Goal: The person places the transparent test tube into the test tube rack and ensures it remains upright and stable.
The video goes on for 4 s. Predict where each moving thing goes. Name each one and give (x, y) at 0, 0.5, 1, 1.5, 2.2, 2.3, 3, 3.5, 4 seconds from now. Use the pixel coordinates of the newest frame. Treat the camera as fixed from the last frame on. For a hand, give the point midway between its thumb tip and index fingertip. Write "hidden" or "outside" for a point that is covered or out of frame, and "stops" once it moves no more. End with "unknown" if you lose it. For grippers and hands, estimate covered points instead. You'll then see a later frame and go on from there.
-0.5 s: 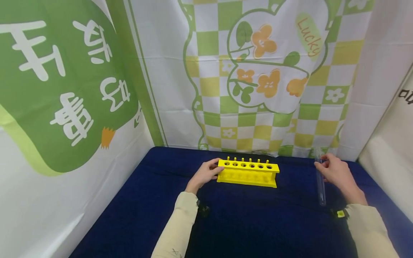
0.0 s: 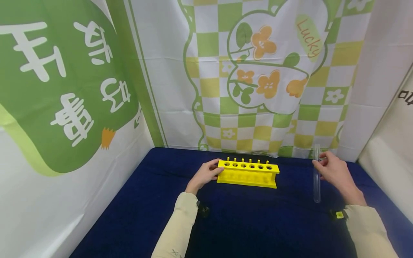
transparent test tube: (317, 174) (314, 171) (311, 166) (309, 162) (305, 158) (304, 158) (300, 156) (296, 155) (292, 153)
right hand: (306, 158) (306, 155) (306, 152) (304, 149) (303, 146) (303, 145) (302, 144) (297, 145) (291, 144)

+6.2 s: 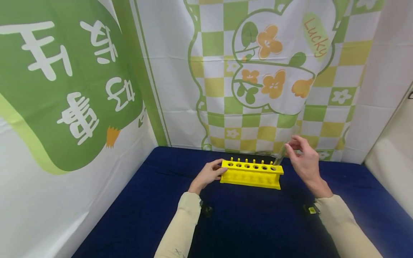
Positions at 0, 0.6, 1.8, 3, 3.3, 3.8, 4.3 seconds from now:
transparent test tube: (285, 148) (282, 151) (278, 155) (276, 160) (276, 161) (276, 161) hidden
right hand: (281, 141) (276, 144) (272, 148) (270, 151) stops

